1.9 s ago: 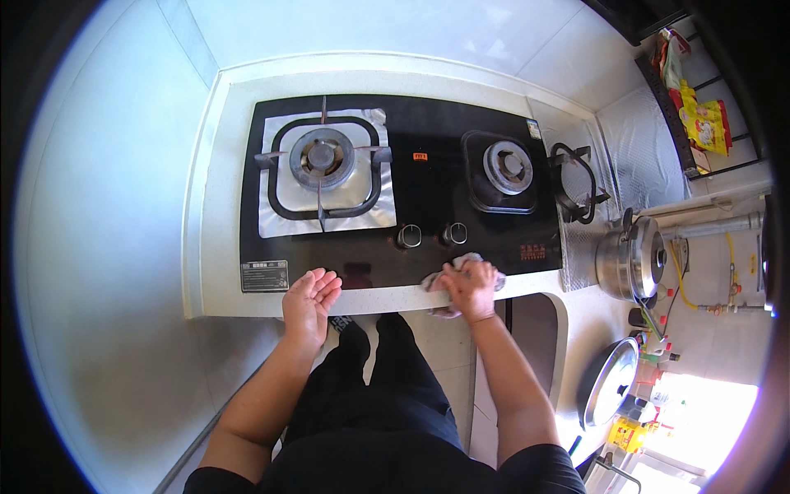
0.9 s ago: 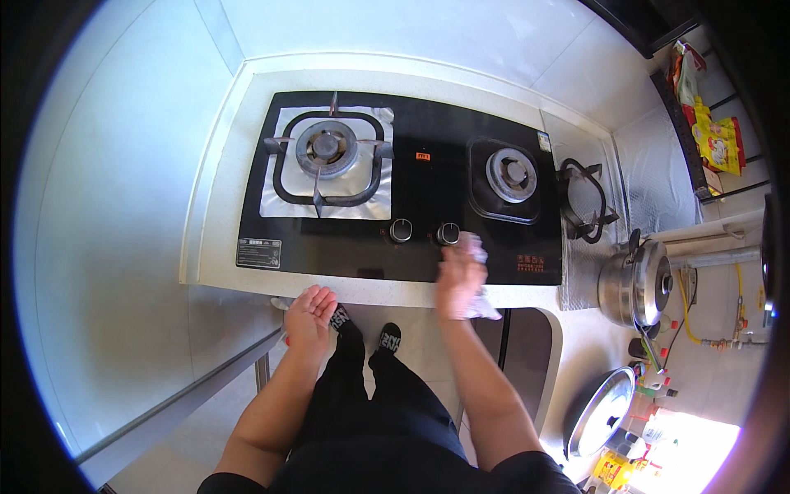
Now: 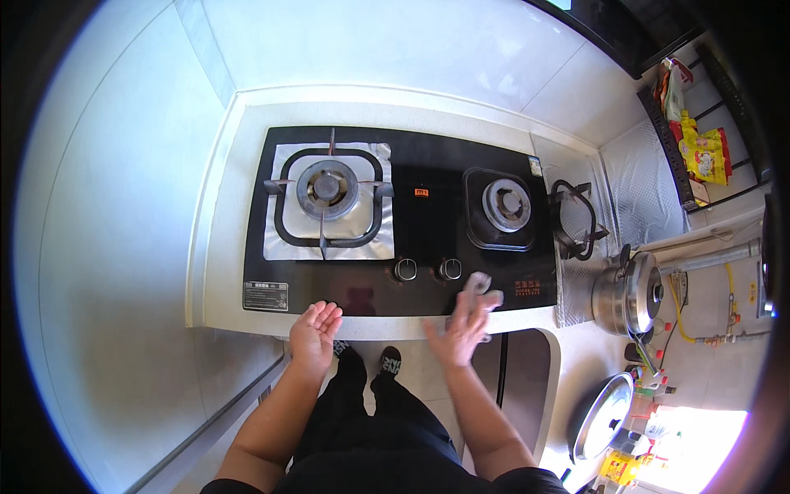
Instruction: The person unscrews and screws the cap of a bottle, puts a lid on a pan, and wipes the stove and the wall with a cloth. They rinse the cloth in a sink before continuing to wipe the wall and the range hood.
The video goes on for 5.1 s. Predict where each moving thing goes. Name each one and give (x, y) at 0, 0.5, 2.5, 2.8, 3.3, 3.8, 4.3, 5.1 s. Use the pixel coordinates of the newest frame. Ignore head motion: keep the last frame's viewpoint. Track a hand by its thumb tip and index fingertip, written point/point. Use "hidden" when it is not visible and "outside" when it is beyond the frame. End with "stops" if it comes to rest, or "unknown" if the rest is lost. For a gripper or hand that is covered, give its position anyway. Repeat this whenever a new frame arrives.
pink and grey cloth: (480, 296) (447, 197) (432, 25) (355, 57) (318, 75) (305, 67) (340, 66) (307, 20)
left hand: (311, 305)/(323, 305) (332, 283)/(345, 285) (251, 149)/(259, 149) (253, 147)/(260, 147) (256, 144)/(262, 144) (299, 109)/(305, 113) (304, 111)/(309, 113) (297, 111)/(302, 112)
right hand: (442, 318)/(465, 295) (443, 207)/(453, 182) (415, 30)/(431, 22) (349, 73)/(343, 67) (326, 86)/(322, 84) (320, 79)/(315, 75) (347, 82)/(341, 77) (314, 46)/(314, 43)

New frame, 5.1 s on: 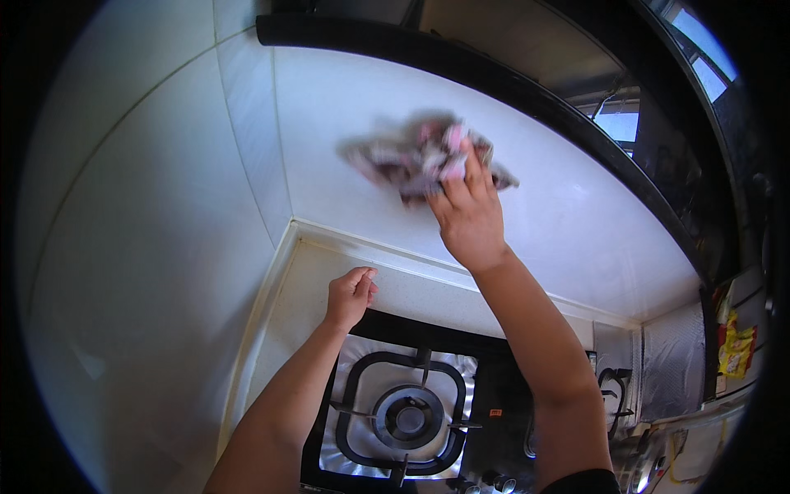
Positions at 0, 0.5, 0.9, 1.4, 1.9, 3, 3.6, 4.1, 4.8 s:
pink and grey cloth: (432, 161) (419, 172) (440, 248) (469, 202) (426, 208) (397, 170) (483, 232) (498, 211) (462, 223)
left hand: (374, 272)/(379, 273) (374, 273)/(378, 273) (378, 273)/(383, 273) (375, 271)/(379, 271) (377, 206)/(374, 215) (380, 226)/(380, 227) (404, 249)/(404, 253) (407, 257)/(408, 258) (408, 249)/(410, 247)
right hand: (433, 212)/(433, 207) (410, 217)/(408, 210) (437, 280)/(433, 272) (457, 227)/(453, 216) (437, 235)/(435, 229) (408, 203)/(409, 190) (477, 255)/(473, 242) (481, 243)/(480, 226) (454, 248)/(451, 234)

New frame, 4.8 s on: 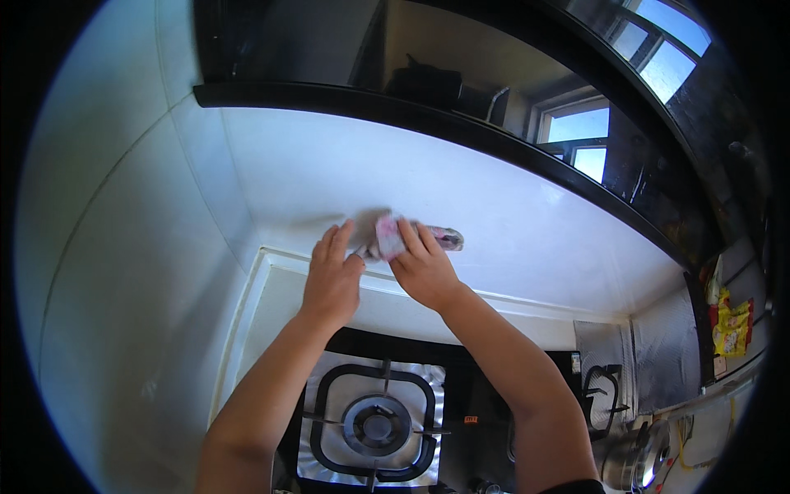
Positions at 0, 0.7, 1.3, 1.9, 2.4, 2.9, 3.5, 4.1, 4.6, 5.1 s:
pink and grey cloth: (401, 237) (570, 233) (622, 258) (607, 278) (510, 287) (521, 290) (574, 248) (544, 224) (490, 225) (424, 311)
left hand: (352, 267)/(353, 265) (423, 256)/(419, 262) (495, 256)/(494, 260) (507, 272)/(502, 277) (497, 288)/(490, 293) (423, 288)/(412, 293) (416, 276)/(409, 280) (401, 276)/(396, 279) (377, 286)/(373, 289) (365, 298)/(358, 302)
right hand: (396, 262)/(392, 249) (527, 233)/(549, 217) (624, 242)/(629, 241) (587, 270)/(616, 264) (517, 269)/(536, 282) (535, 276)/(519, 270) (548, 246)/(567, 228) (523, 228)/(536, 209) (491, 248)/(506, 215) (434, 313)/(427, 302)

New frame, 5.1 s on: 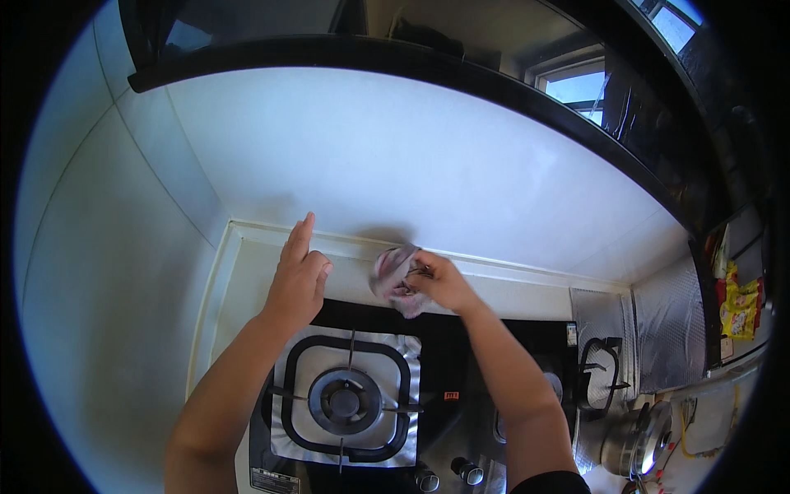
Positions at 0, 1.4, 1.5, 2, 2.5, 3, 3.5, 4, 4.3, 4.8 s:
pink and grey cloth: (399, 278) (344, 216) (352, 234) (410, 253) (415, 278) (314, 252) outside hidden hidden hidden
left hand: (327, 265)/(321, 269) (303, 262)/(300, 263) (299, 266)/(295, 267) (328, 266)/(325, 274) (298, 263)/(303, 267) (263, 243)/(274, 239) outside unknown
right hand: (409, 280)/(401, 269) (341, 229)/(333, 217) (349, 250)/(343, 239) (422, 264)/(414, 253) (419, 271)/(440, 265) (328, 247)/(319, 238) outside/(506, 476) unknown

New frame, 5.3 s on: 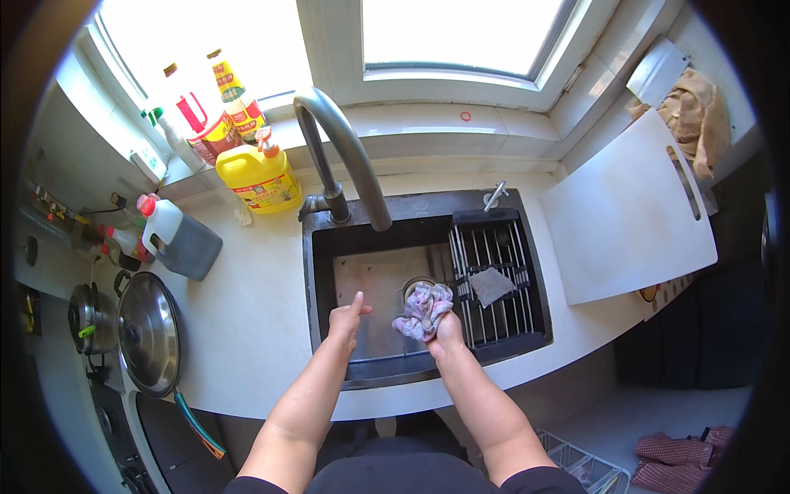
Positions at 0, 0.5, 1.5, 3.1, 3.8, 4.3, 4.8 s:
pink and grey cloth: (423, 310) (415, 306) (397, 299) (402, 296) (400, 290) (398, 303) (386, 295)
left hand: (369, 303)/(368, 306) (369, 295)/(368, 286) (387, 286)/(399, 290) (379, 282)/(388, 278) (380, 274)/(395, 283) (391, 281)/(398, 291) (352, 286)/(363, 287)
right hand: (436, 299)/(424, 295) (423, 291)/(413, 290) (410, 276)/(394, 281) (419, 277)/(419, 273) (407, 281)/(402, 288) (400, 284)/(398, 291) (414, 293)/(410, 275)

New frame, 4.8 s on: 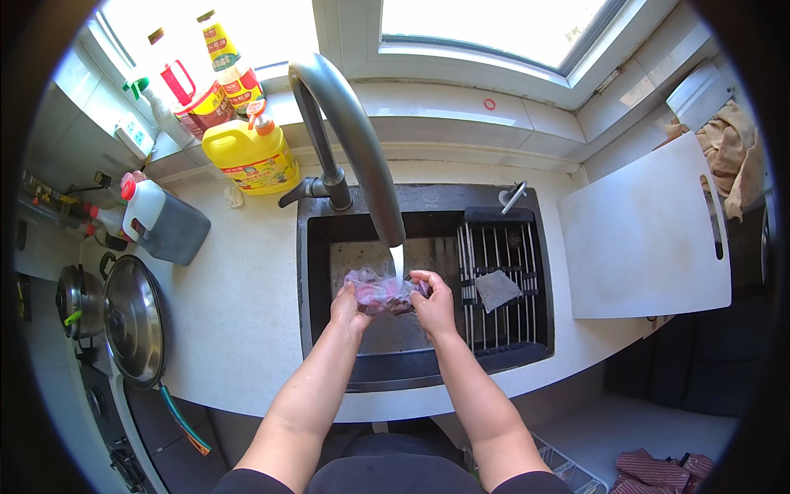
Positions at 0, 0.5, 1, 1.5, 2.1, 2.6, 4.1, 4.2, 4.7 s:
pink and grey cloth: (383, 293) (401, 296) (392, 291) (379, 276) (400, 288) (398, 289) (389, 310) (391, 319) (397, 323)
left hand: (347, 279)/(359, 280) (388, 276)/(395, 279) (367, 266)/(381, 260) (375, 280)/(392, 277) (380, 314)/(387, 291) (303, 219)/(296, 216) (398, 344)/(399, 334) (401, 350)/(409, 333) (414, 350)/(405, 347)
right hand: (414, 294)/(411, 275) (420, 307)/(407, 286) (410, 311)/(414, 297) (401, 292)/(403, 270) (412, 292)/(414, 281) (419, 289)/(414, 281) (375, 306)/(381, 272) (382, 305)/(382, 269) (385, 277)/(394, 307)

